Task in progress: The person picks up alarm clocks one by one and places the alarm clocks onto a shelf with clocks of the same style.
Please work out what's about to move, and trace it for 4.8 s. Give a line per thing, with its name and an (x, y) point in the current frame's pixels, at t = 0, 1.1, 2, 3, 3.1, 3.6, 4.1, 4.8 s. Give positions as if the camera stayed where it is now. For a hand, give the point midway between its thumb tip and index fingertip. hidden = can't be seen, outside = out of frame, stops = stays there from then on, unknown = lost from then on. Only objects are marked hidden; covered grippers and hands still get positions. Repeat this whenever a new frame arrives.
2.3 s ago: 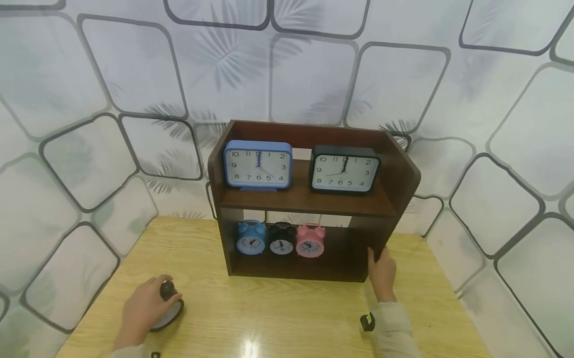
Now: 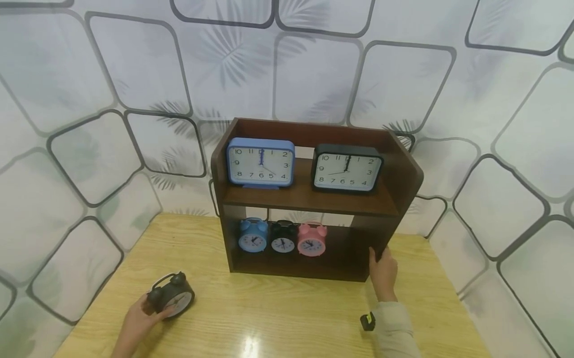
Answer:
black twin-bell alarm clock: (172, 296) (172, 297) (189, 291) (243, 270) (250, 269) (280, 262) (304, 261) (321, 261)
left hand: (169, 300) (168, 300) (186, 293) (240, 273) (247, 272) (276, 266) (300, 264) (315, 259)

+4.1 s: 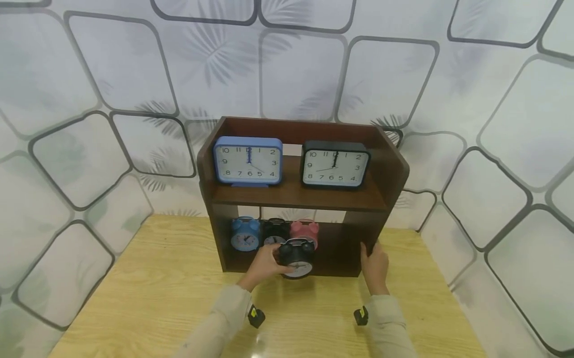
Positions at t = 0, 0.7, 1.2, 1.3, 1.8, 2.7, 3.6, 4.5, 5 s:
black twin-bell alarm clock: (296, 259) (313, 258) (322, 257) (323, 257) (328, 254) (331, 253) (335, 252) (338, 246) (338, 242)
left hand: (292, 261) (307, 256) (318, 255) (318, 255) (325, 255) (330, 247) (336, 244) (340, 237) (340, 234)

